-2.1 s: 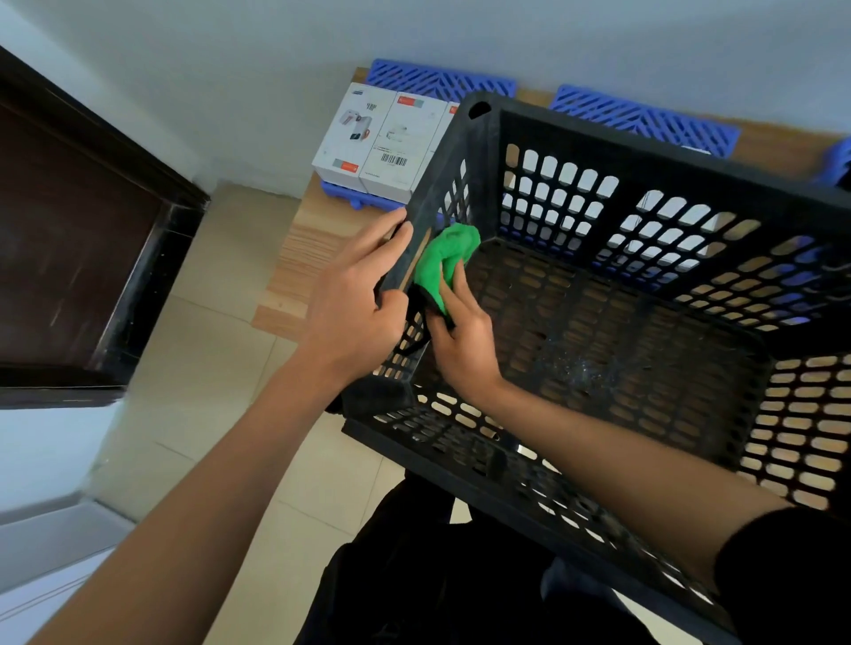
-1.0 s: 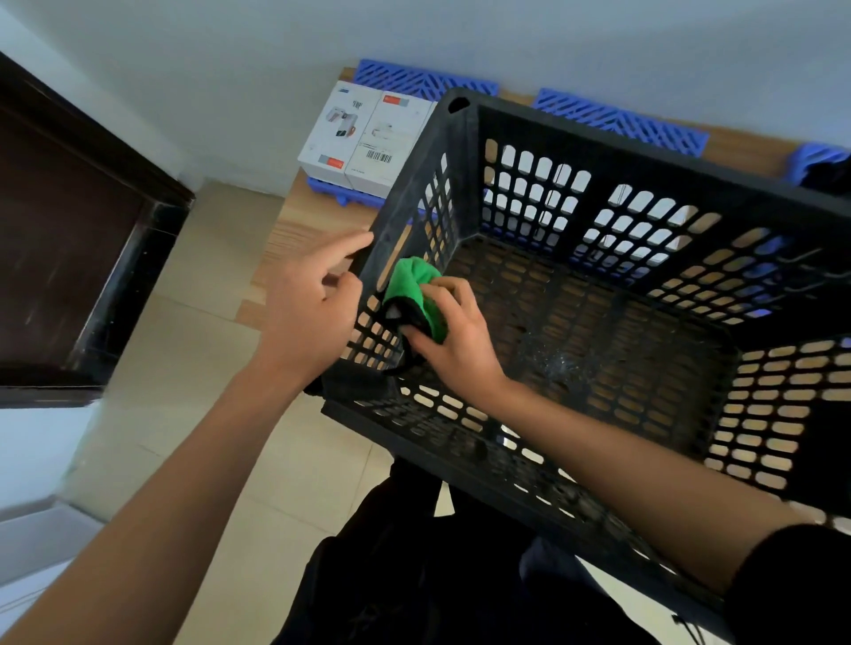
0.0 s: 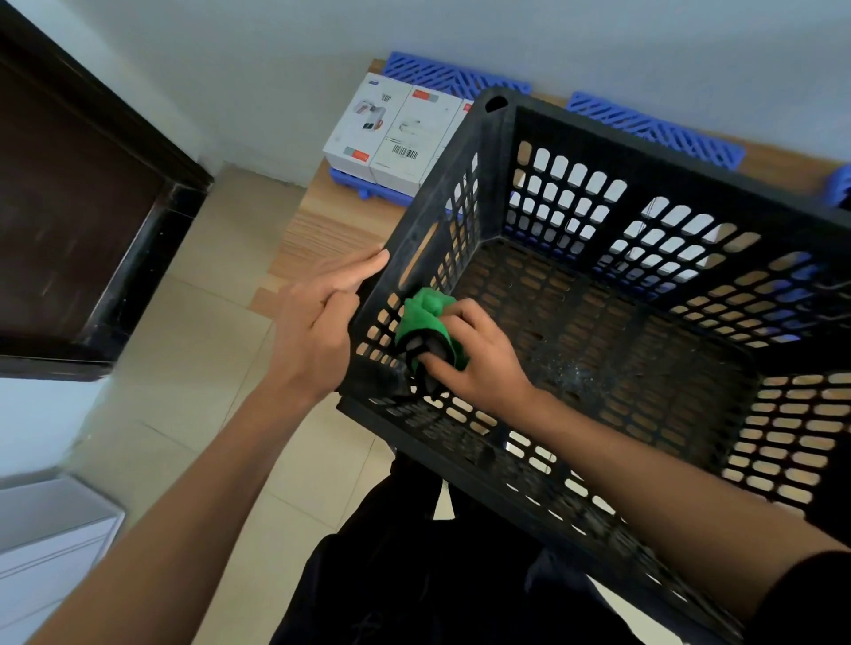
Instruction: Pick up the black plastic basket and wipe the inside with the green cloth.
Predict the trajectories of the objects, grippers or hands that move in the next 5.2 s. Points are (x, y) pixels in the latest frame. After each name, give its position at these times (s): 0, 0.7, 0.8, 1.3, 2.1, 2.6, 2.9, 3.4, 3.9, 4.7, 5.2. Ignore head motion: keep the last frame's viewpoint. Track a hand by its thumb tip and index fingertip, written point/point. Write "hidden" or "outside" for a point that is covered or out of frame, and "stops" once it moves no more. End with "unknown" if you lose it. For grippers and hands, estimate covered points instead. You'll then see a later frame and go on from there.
black plastic basket: (598, 366) (587, 370) (591, 369) (604, 375) (619, 379) (621, 367) (614, 353) (590, 338) (597, 353) (607, 362) (611, 359)
green cloth: (427, 328) (398, 334) (405, 340) (422, 339) (461, 305) (514, 190) (520, 146) (516, 169) (519, 138) (548, 162) (666, 236)
left hand: (345, 289)/(379, 252) (327, 260)/(382, 245) (328, 261)/(381, 247) (333, 264)/(382, 255) (359, 266)/(393, 248) (449, 152)/(468, 102) (454, 145)/(488, 97) stops
right hand: (424, 349)/(435, 326) (397, 372)/(385, 339) (406, 381)/(393, 350) (428, 368)/(418, 344) (465, 326)/(462, 294) (510, 217)/(531, 170) (515, 173)/(539, 143) (506, 195)/(522, 170) (515, 161)/(532, 135) (546, 190)/(571, 164) (682, 256)/(708, 235)

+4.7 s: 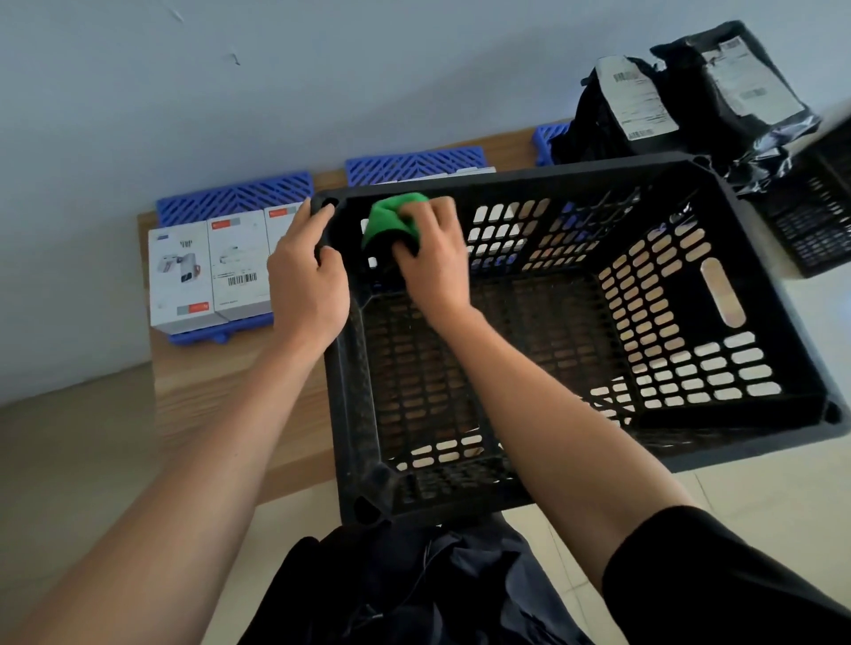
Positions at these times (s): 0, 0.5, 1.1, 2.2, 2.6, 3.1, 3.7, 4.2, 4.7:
black plastic basket: (539, 332) (539, 329) (532, 323) (520, 322) (519, 330) (521, 322) (526, 330) stops
green cloth: (392, 225) (500, 228) (373, 239) (391, 279) (385, 235) (393, 263) (409, 282) (423, 267) (440, 240)
right hand: (404, 244)/(410, 217) (518, 235)/(523, 214) (376, 250)/(390, 238) (394, 266)/(394, 273) (399, 225)/(397, 233) (388, 270)/(394, 262) (431, 269)/(422, 263) (421, 260)/(441, 259) (428, 249)/(435, 241)

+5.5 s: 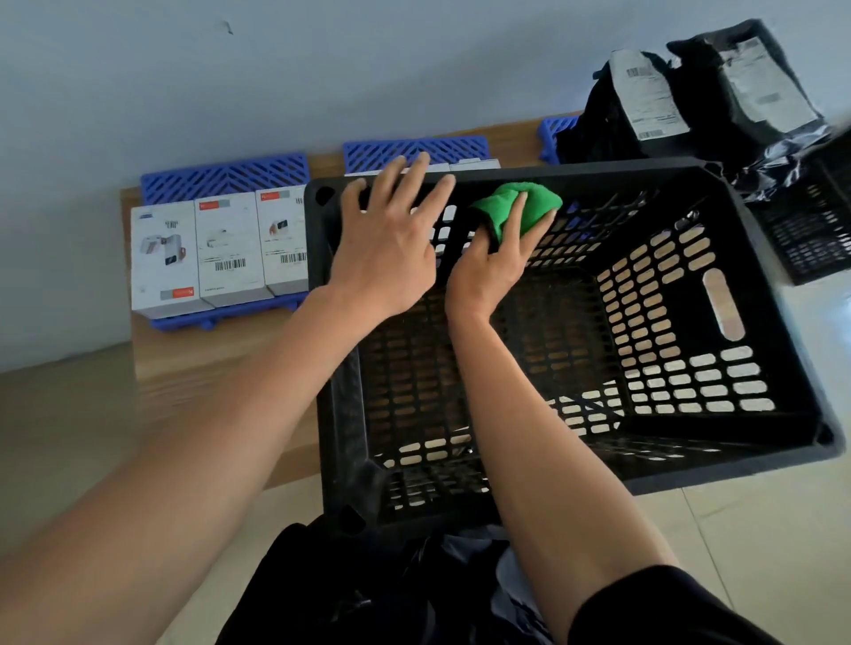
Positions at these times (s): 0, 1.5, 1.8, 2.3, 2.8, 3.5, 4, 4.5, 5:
black plastic basket: (539, 339) (527, 345) (526, 345) (518, 348) (518, 349) (530, 333) (516, 343) (513, 343) (524, 335)
green cloth: (513, 209) (521, 231) (549, 209) (532, 254) (599, 201) (540, 262) (578, 234) (615, 214) (551, 267)
left hand: (417, 238)/(437, 172) (414, 245)/(454, 181) (412, 247)/(453, 181) (426, 251)/(458, 177) (544, 229)/(572, 162) (533, 232)/(567, 166) (524, 238)/(567, 170) (528, 236)/(568, 168) (535, 228)/(568, 167)
right hand: (481, 233)/(517, 202) (526, 246)/(535, 222) (534, 229)/(554, 212) (535, 282)/(544, 260) (568, 221)/(601, 196) (536, 278)/(538, 264) (596, 236)/(602, 222) (612, 229)/(624, 211) (554, 269)/(556, 260)

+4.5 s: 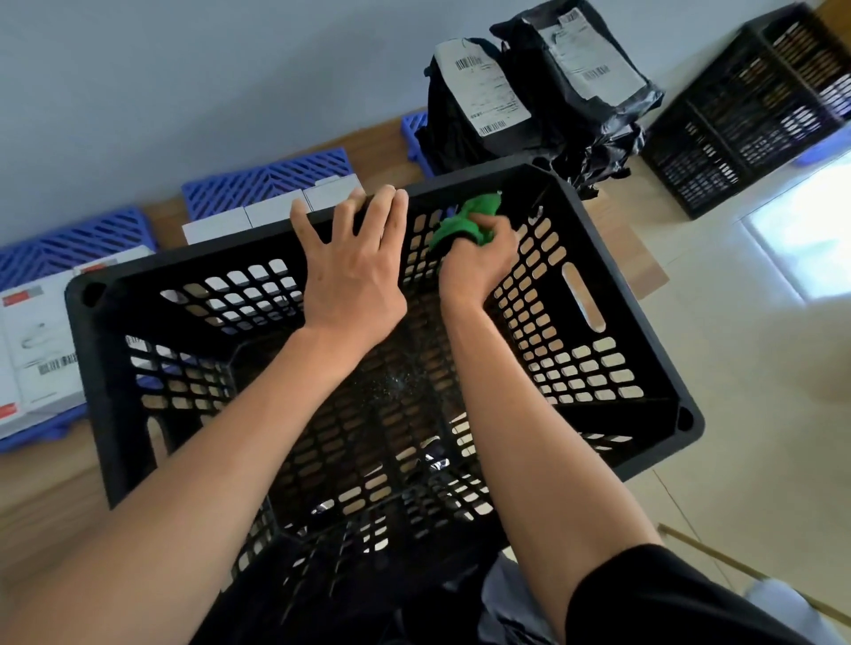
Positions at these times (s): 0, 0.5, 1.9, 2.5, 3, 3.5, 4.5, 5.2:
black plastic basket: (379, 392) (389, 381) (359, 390) (359, 390) (359, 390) (387, 375) (397, 367) (407, 361)
green cloth: (464, 225) (434, 278) (517, 225) (535, 239) (495, 258) (540, 246) (542, 240) (489, 300)
left hand: (369, 273)/(389, 195) (374, 263)/(390, 193) (476, 357)/(475, 314) (524, 256)/(501, 221) (491, 269)/(476, 242) (546, 261)/(506, 214) (547, 271)/(529, 224) (472, 320)/(480, 291)
right hand: (466, 240)/(471, 221) (436, 280)/(438, 268) (535, 255)/(523, 209) (557, 274)/(537, 218) (545, 267)/(533, 221) (596, 269)/(590, 225) (607, 271)/(601, 220) (606, 272)/(601, 223)

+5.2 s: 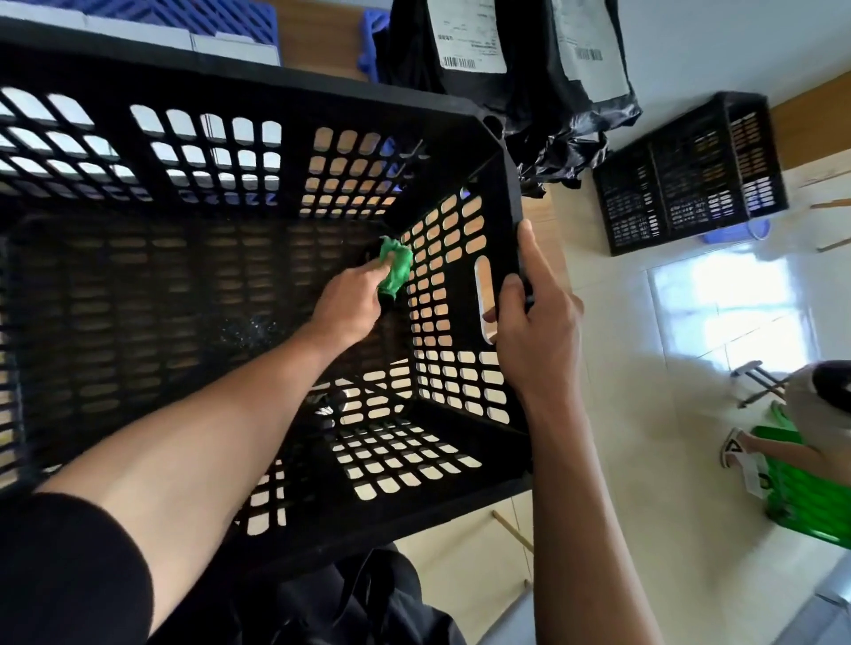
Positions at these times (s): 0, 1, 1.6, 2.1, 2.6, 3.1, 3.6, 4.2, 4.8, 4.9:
black plastic basket: (246, 313) (239, 316) (242, 316) (244, 322) (224, 321) (223, 314) (223, 325) (209, 329) stops
green cloth: (395, 267) (473, 223) (419, 283) (413, 232) (428, 345) (407, 267) (421, 381) (440, 347) (462, 270) (460, 268)
left hand: (368, 283)/(388, 254) (473, 265)/(472, 207) (394, 310)/(422, 290) (409, 260)/(409, 221) (410, 353)/(431, 335) (397, 305)/(416, 280) (414, 403)/(427, 393) (420, 346)/(436, 316) (453, 325)/(468, 251) (454, 316)/(467, 254)

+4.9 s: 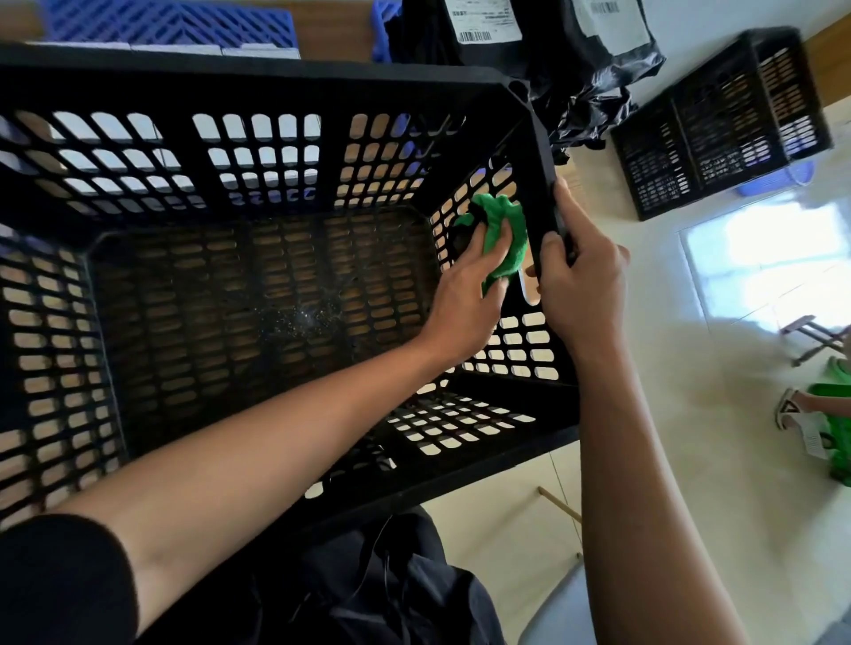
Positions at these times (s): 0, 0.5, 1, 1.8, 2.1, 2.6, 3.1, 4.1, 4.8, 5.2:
black plastic basket: (279, 306) (279, 307) (282, 308) (278, 310) (284, 317) (308, 321) (319, 313) (308, 316) (290, 317) (291, 312)
green cloth: (496, 235) (499, 284) (515, 259) (528, 344) (543, 344) (516, 335) (487, 334) (464, 323) (513, 411) (502, 412)
left hand: (495, 282)/(502, 221) (468, 324)/(494, 264) (499, 331)/(527, 254) (492, 391)/(547, 343) (495, 380)/(550, 335) (472, 375)/(522, 367) (442, 373)/(503, 361) (437, 351)/(454, 305) (506, 409)/(544, 374) (493, 407)/(519, 395)
right hand: (557, 238)/(569, 174) (558, 239)/(566, 180) (559, 242)/(561, 178) (585, 314)/(589, 269) (585, 309)/(585, 265) (584, 308)/(592, 263) stops

